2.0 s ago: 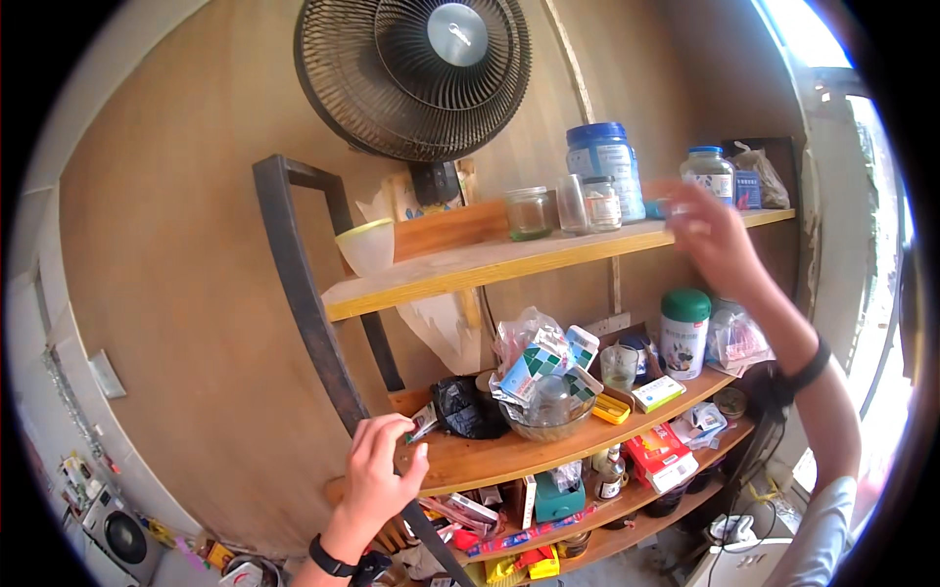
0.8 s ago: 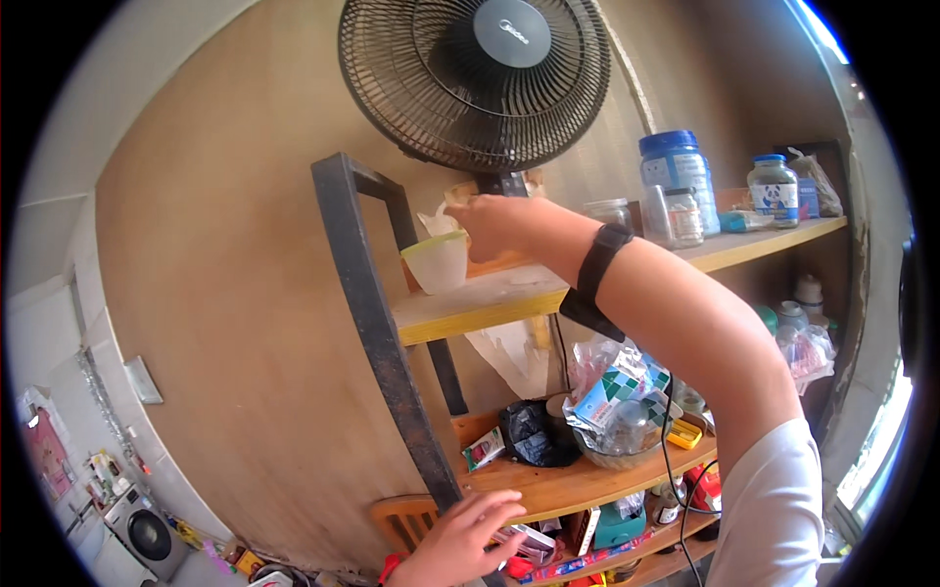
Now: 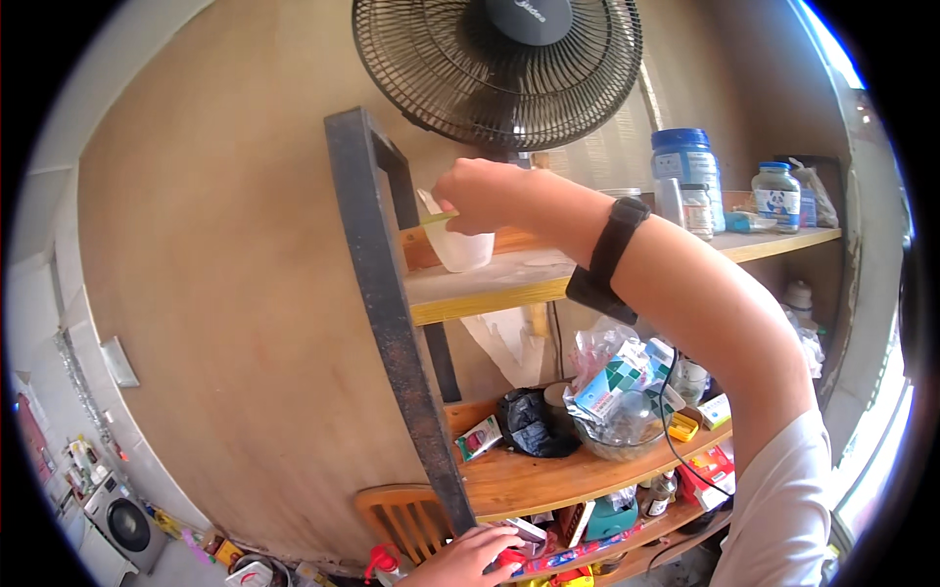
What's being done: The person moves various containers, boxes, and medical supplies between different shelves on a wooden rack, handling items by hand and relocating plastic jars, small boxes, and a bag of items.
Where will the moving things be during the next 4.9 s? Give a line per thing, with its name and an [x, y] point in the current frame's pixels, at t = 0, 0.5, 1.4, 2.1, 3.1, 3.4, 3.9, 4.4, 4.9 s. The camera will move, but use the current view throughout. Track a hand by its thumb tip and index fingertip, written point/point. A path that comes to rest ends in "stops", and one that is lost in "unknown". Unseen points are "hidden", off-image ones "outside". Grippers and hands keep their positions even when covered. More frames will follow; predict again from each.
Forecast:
white plastic bowl with yellow-green lid: [460, 244] [439, 236] stops
short greenish glass jar: [624, 192] [624, 192] [610, 220] [568, 224] [557, 222] stops
narrow clear drinking glass: [668, 203] [668, 203] [668, 203] hidden [668, 212] [653, 212] [610, 217] stops
left hand: [515, 565]/[523, 542] [523, 571]/[527, 551] [534, 586]/[538, 562] [514, 376]/[525, 355] [586, 233]/[587, 216] [532, 207]/[521, 191] [550, 207]/[531, 190] [550, 208]/[531, 192] [541, 212]/[526, 198]
right hand: [455, 227]/[452, 205] [573, 168]/[576, 158] [632, 243]/[586, 191] [568, 241]/[544, 193] [638, 209]/[622, 164] [629, 213]/[607, 160] [592, 210]/[581, 163] [632, 145]/[636, 127] [651, 209]/[645, 173]

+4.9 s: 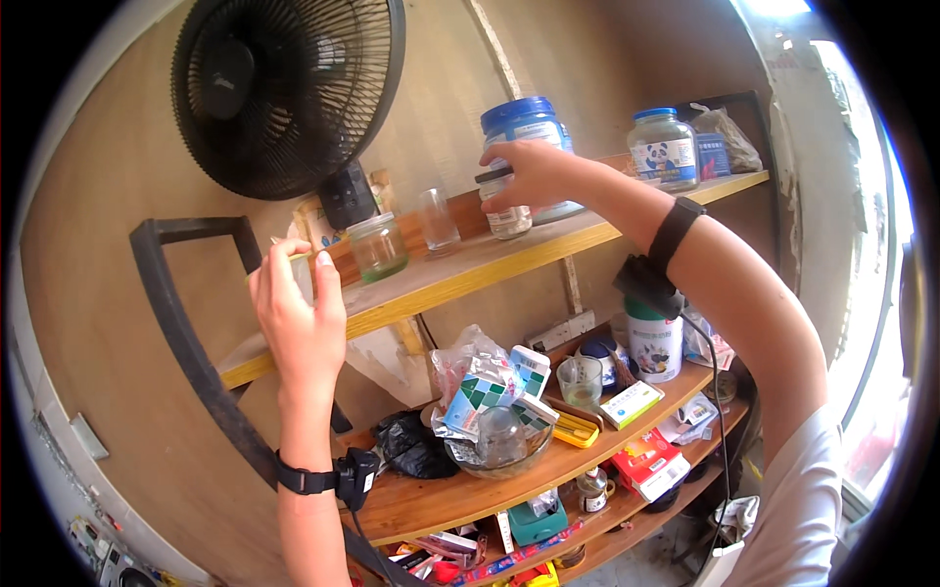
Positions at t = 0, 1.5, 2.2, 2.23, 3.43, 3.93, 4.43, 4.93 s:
small labelled jar with dark lid: [504, 204] [480, 208] stops
large blue plastic canister: [530, 138] [536, 161] stops
left hand: [323, 255]/[308, 245] [303, 268]/[289, 258] [276, 266]/[270, 252] [275, 267]/[270, 253] [615, 291]/[616, 272] [627, 252]/[619, 231] [666, 196]/[624, 193] [700, 222]/[665, 202]
right hand: [487, 204]/[487, 162] [522, 185]/[551, 97] [647, 104]/[665, 74] [656, 105]/[678, 74] [650, 149]/[662, 103] [659, 150]/[665, 107] [683, 135]/[668, 105] [686, 148]/[679, 124]

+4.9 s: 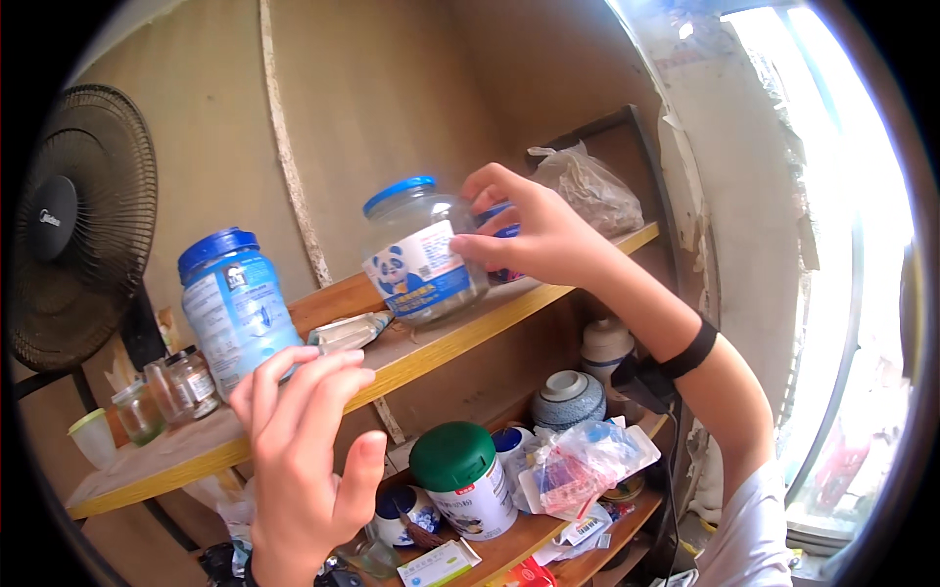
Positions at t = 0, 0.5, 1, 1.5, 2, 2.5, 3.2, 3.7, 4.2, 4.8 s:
panda-label glass jar with blue lid: [423, 252] [411, 262] [410, 253] [409, 263] [366, 276] stops
teal and white packet: [350, 333] [350, 333] [350, 333] [350, 333] [333, 338] [321, 325] [250, 363] [312, 362] [334, 336] [340, 335]
left hand: [391, 426]/[354, 379] [398, 474]/[371, 433] [388, 511]/[363, 476] [366, 529]/[345, 499] [364, 550]/[350, 525] [281, 562]/[272, 541] [228, 565]/[231, 535] [327, 557]/[319, 532] [333, 565]/[328, 544] [338, 564]/[329, 539]
right hand: [453, 242]/[461, 196] [436, 263]/[445, 202] [410, 281]/[440, 191] [385, 258]/[445, 149] [353, 329]/[334, 316] [332, 304]/[321, 287] [263, 358]/[254, 344] [343, 347]/[326, 342] [357, 317]/[345, 307] [361, 203]/[357, 192]

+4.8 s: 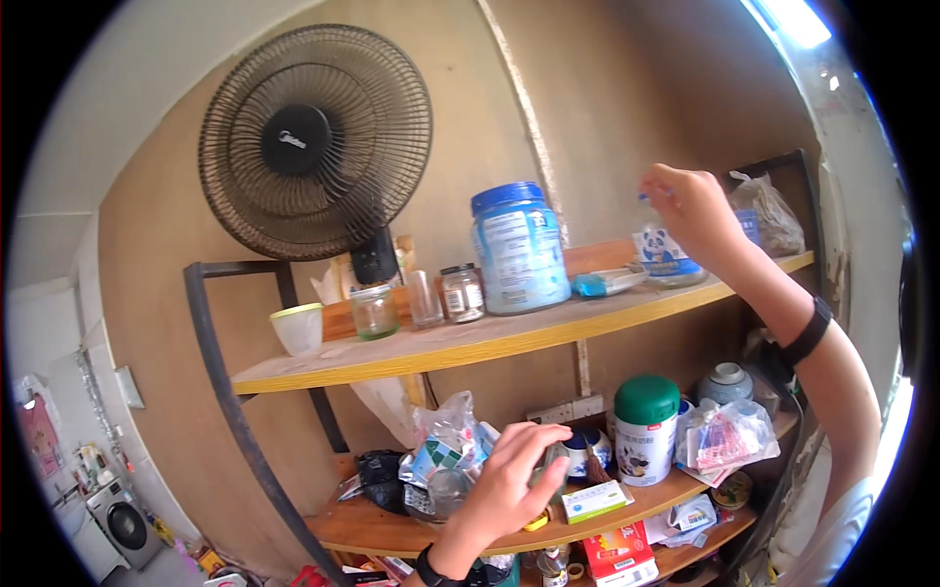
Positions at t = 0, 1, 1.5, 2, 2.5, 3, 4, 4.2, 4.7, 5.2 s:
panda-label glass jar with blue lid: [668, 244] [658, 183] [366, 266] [375, 291] [385, 295] stops
left hand: [564, 457]/[567, 433] [518, 477]/[524, 455] [468, 508]/[470, 485] [414, 526]/[413, 503] [472, 527]/[477, 505] [505, 516]/[507, 493] [479, 506]/[473, 487] [454, 521]/[445, 500] [481, 527]/[478, 506] [481, 537]/[478, 517]
right hand: [652, 191]/[646, 183] [638, 167]/[675, 131] [343, 269]/[395, 184] [349, 291]/[392, 220] [357, 304]/[403, 227] [455, 461]/[433, 421] [508, 567]/[498, 554] outside/[475, 578] outside outside

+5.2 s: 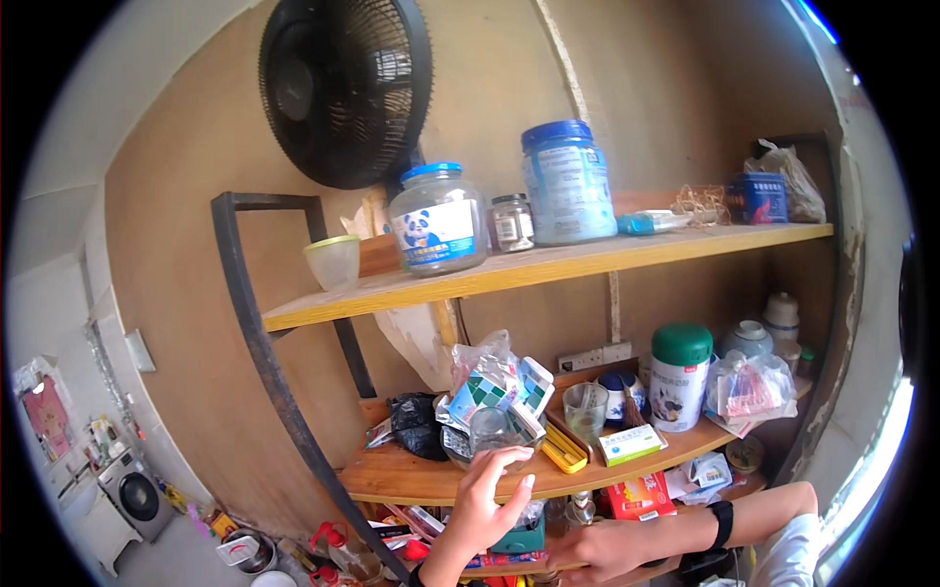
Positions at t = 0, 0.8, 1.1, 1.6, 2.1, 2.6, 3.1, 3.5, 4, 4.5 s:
left hand: [529, 476]/[527, 454] [545, 506]/[543, 485] [534, 509]/[534, 484] [607, 517]/[612, 495] [621, 526]/[626, 516] [498, 552]/[512, 551] [470, 536]/[492, 540] [498, 534]/[520, 535] [525, 531]/[538, 531] [650, 535]/[655, 541]
right hand: [566, 577]/[551, 567] outside outside outside outside outside outside outside outside outside

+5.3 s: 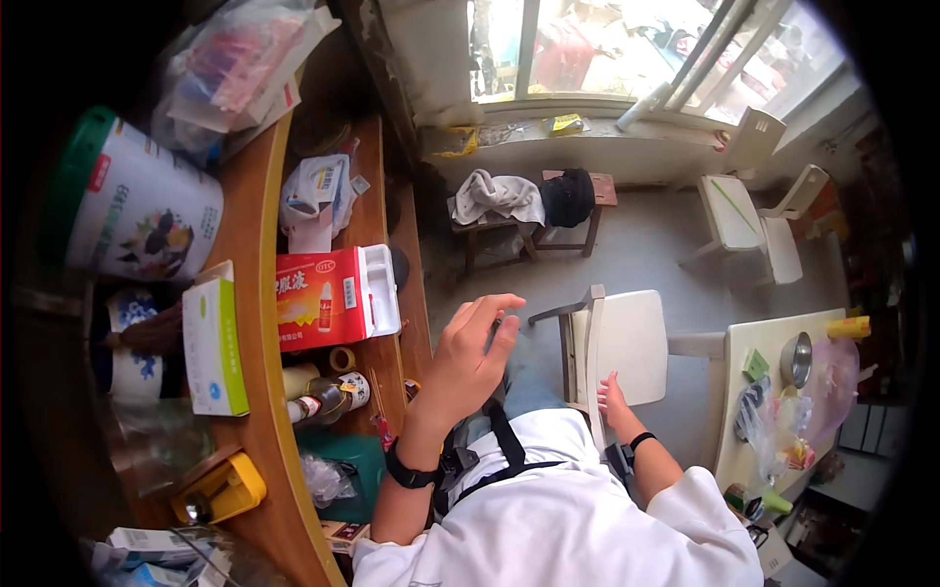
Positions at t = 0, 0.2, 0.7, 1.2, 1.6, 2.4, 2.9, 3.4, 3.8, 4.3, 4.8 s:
white plastic chair: [614, 349] [613, 345] [608, 351] [614, 367] [605, 364] [629, 415] [660, 412] [679, 396] [692, 399] [683, 433] [702, 421]
left hand: [512, 316]/[517, 301] [515, 328]/[517, 311] [503, 379]/[499, 364] [559, 403]/[553, 384] [598, 414]/[593, 390] [633, 428]/[614, 423] [676, 448]/[660, 445] [722, 421]/[709, 421] [739, 432]/[730, 429] [728, 418]/[718, 419] [672, 396]/[671, 386]
right hand: [612, 365]/[598, 376] [597, 337]/[590, 354] [593, 342]/[575, 356] [603, 362]/[579, 376] [592, 365]/[572, 388] [612, 401]/[585, 421] [655, 420]/[627, 438] [675, 412]/[649, 431] [677, 409]/[653, 425] [675, 409]/[652, 418] [751, 370]/[734, 369]

